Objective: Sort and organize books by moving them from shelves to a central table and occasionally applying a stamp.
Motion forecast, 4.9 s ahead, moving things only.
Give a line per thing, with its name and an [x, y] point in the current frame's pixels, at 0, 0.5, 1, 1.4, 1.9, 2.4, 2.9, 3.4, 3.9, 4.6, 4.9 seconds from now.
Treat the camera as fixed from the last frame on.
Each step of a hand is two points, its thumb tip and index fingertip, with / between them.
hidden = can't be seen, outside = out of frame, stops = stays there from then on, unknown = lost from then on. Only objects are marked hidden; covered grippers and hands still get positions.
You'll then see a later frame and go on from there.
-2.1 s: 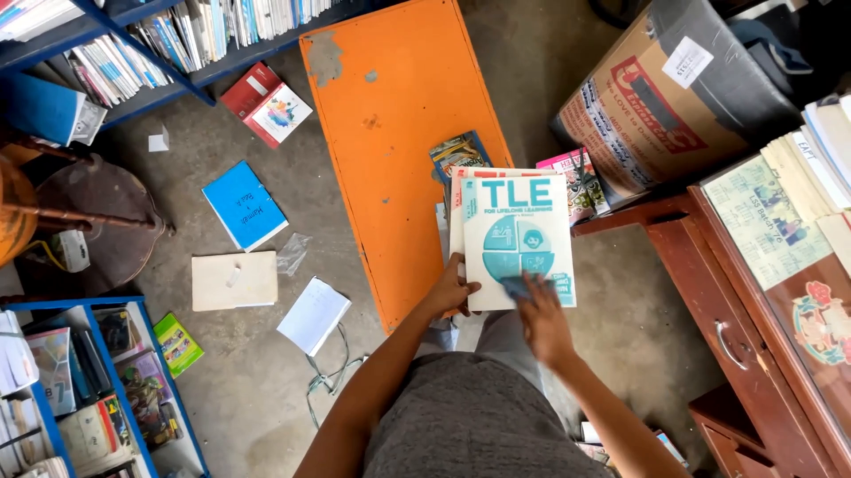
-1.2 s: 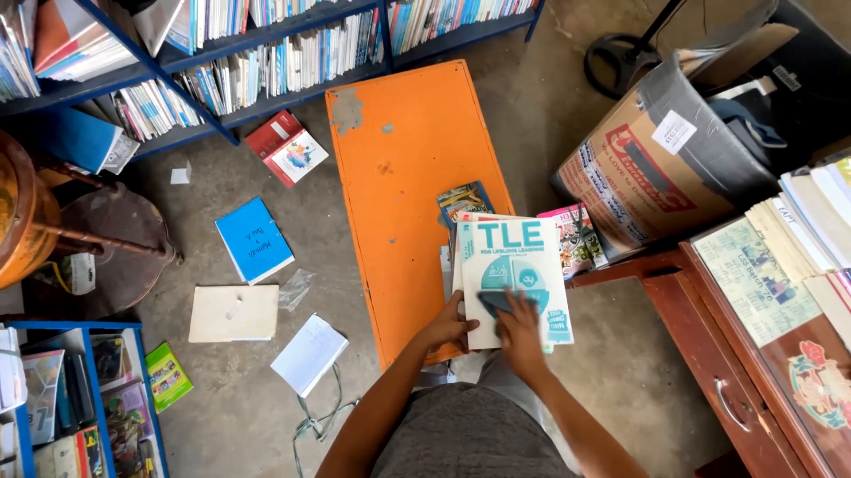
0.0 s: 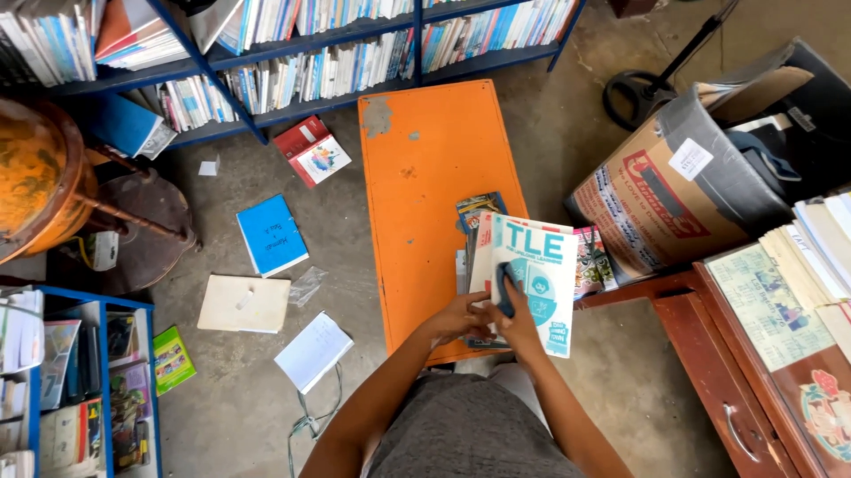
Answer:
white and teal TLE Book 1: [533, 285] [538, 239] [539, 275] [534, 274] stops
dark blue wiping cloth: [505, 288] [623, 283] [501, 293] [501, 208] [500, 286] [503, 287] [556, 213] [519, 257] [514, 224] [577, 231] [532, 206]
left hand: [492, 320]/[496, 293] [497, 291]/[497, 267] [496, 308]/[488, 273] [492, 303]/[486, 269] [490, 284]/[485, 268] [499, 295]/[487, 265] [499, 295]/[487, 266] [499, 297]/[487, 269] [496, 296]/[485, 267] [505, 295]/[496, 262] [499, 296]/[488, 267]
right hand: [484, 305]/[505, 277] [599, 285]/[617, 278] [490, 314]/[496, 298] [495, 222]/[495, 209] [500, 306]/[497, 293] [503, 308]/[499, 291] [548, 228]/[552, 213] [517, 277]/[516, 261] [506, 244]/[506, 225] [561, 249]/[567, 228] [509, 219]/[523, 200]

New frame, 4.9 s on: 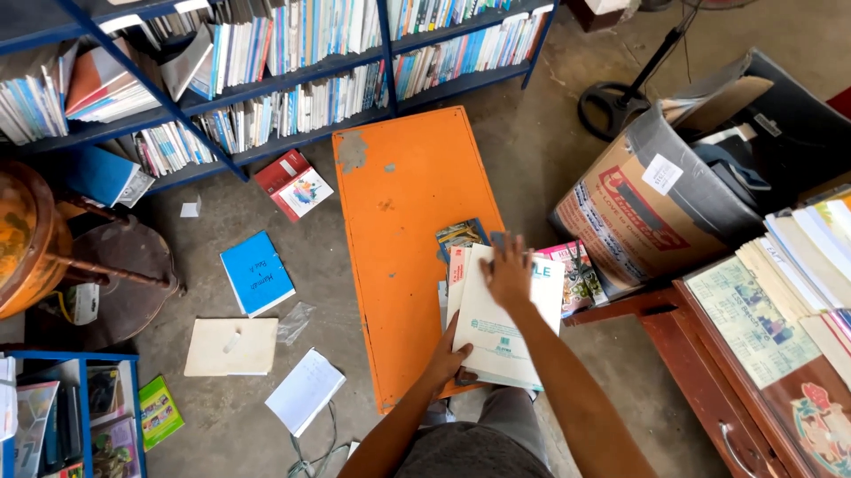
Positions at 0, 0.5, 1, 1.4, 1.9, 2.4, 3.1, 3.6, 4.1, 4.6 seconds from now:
white and teal TLE Book 1: [507, 315] [509, 316] [507, 322] [519, 329] [601, 346] outside outside outside outside outside
dark blue wiping cloth: [501, 244] [494, 332] [496, 262] [491, 334] [619, 395] outside outside outside outside outside
left hand: [473, 344]/[461, 312] [475, 344]/[459, 313] [464, 339]/[457, 317] [461, 330]/[474, 332] [539, 387]/[527, 347] outside outside outside outside outside
right hand: [480, 260]/[492, 239] [510, 365]/[484, 338] [474, 283]/[488, 263] [458, 354]/[499, 321] [584, 376]/[605, 359] outside outside outside outside outside

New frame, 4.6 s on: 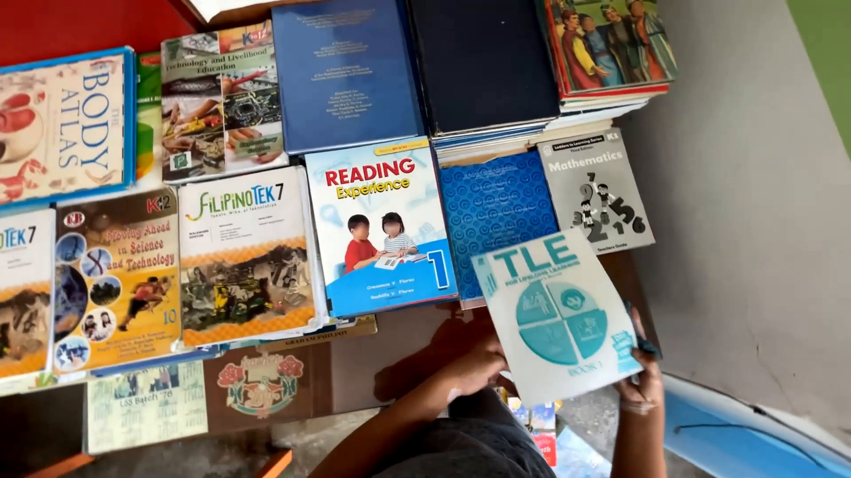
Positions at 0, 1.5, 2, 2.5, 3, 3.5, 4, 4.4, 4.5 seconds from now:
white and teal TLE Book 1: [560, 316] [503, 218] [486, 242] hidden hidden hidden hidden hidden hidden
dark blue wiping cloth: [646, 351] [575, 273] [439, 364] outside outside outside outside outside outside
left hand: [512, 369]/[537, 353] [466, 287]/[471, 306] [407, 387]/[403, 364] outside outside outside outside outside outside
right hand: [631, 351]/[630, 309] [562, 269]/[582, 257] [444, 369]/[442, 347] outside outside outside outside outside outside

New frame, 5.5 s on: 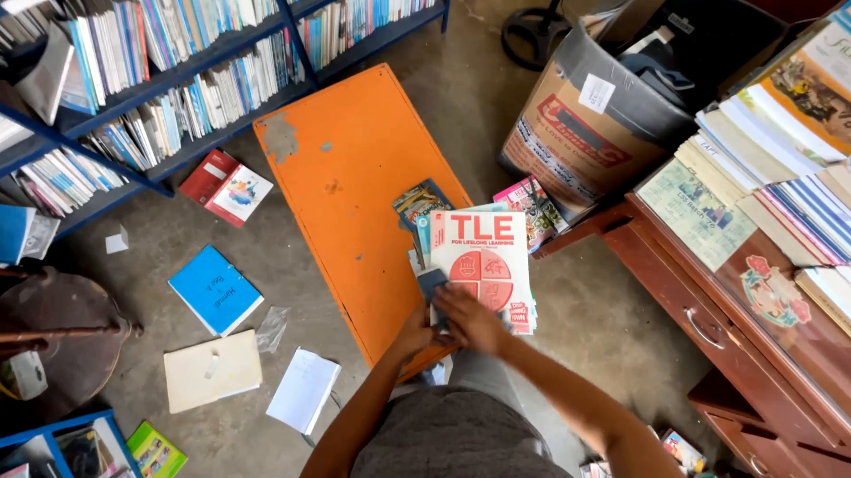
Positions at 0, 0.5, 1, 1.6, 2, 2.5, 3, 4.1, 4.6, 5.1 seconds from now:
dark blue wiping cloth: [435, 292] [450, 218] [466, 280] [422, 234] [506, 220] [447, 303] [518, 313] [498, 224] [525, 272] [480, 310]
left hand: [446, 326]/[446, 299] [444, 324]/[443, 302] [451, 309]/[447, 305] [450, 312]/[443, 303] [437, 315]/[440, 308] [430, 310]/[431, 302] [428, 291]/[423, 274] [447, 316]/[436, 291] [452, 319]/[441, 291] [458, 321]/[429, 290]
right hand: [447, 323]/[432, 300] [444, 243]/[443, 217] [474, 316]/[461, 290] [423, 259]/[413, 235] [493, 244]/[505, 220] [435, 345]/[439, 309] [534, 314]/[521, 296] [481, 248]/[489, 217] [515, 304]/[513, 274] [477, 350]/[468, 317]

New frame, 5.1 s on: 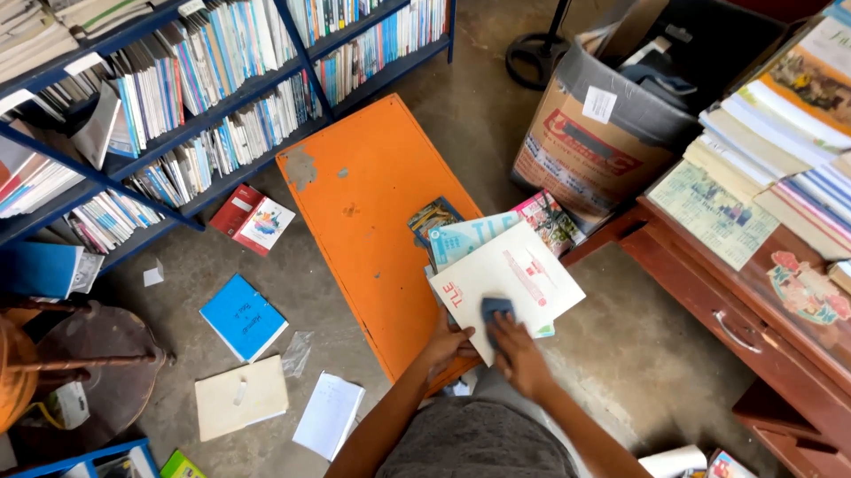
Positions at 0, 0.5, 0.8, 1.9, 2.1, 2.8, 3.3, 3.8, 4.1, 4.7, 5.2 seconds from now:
white and red TLE Book 2: [507, 289] [536, 303] [660, 341] outside outside outside outside outside outside outside outside
dark blue wiping cloth: [497, 316] [515, 298] [652, 295] outside outside outside outside outside outside outside outside
left hand: [477, 328]/[447, 301] [483, 354]/[485, 324] [559, 373]/[566, 339] outside outside outside outside outside outside outside outside
right hand: [497, 357]/[486, 323] [501, 341]/[495, 311] [617, 324]/[630, 295] outside outside outside outside outside outside outside outside

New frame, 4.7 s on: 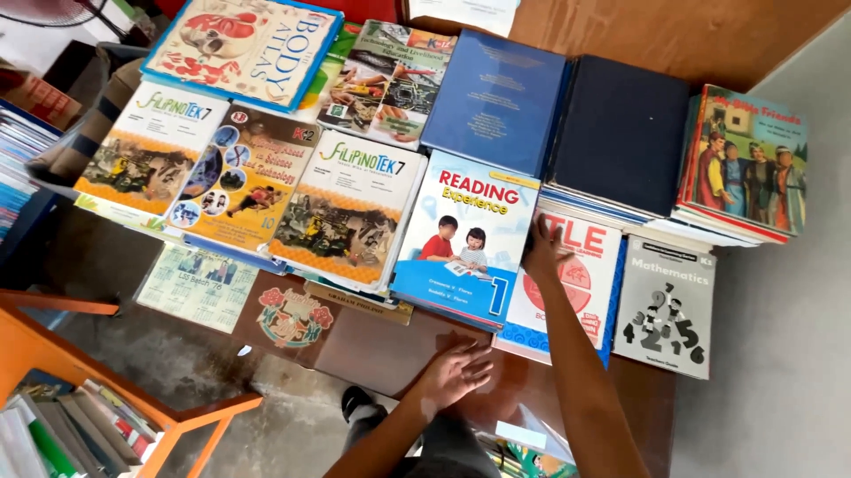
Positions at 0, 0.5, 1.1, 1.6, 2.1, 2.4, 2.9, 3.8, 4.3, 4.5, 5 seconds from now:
white and red TLE Book 2: [569, 281] [562, 292] [435, 439] hidden hidden hidden hidden hidden hidden hidden hidden
light blue TLE book: outside outside outside outside outside outside [0, 472] [48, 455] [42, 463] [46, 460] [40, 462]
dark blue wiping cloth: [535, 239] [553, 246] [217, 446] outside outside outside outside outside outside outside outside
left hand: [471, 353]/[476, 343] [440, 356]/[445, 341] [211, 444]/[234, 414] outside outside outside outside outside outside outside outside
right hand: [523, 239]/[531, 212] [556, 251]/[565, 227] [210, 442]/[212, 411] outside outside outside outside outside outside outside outside

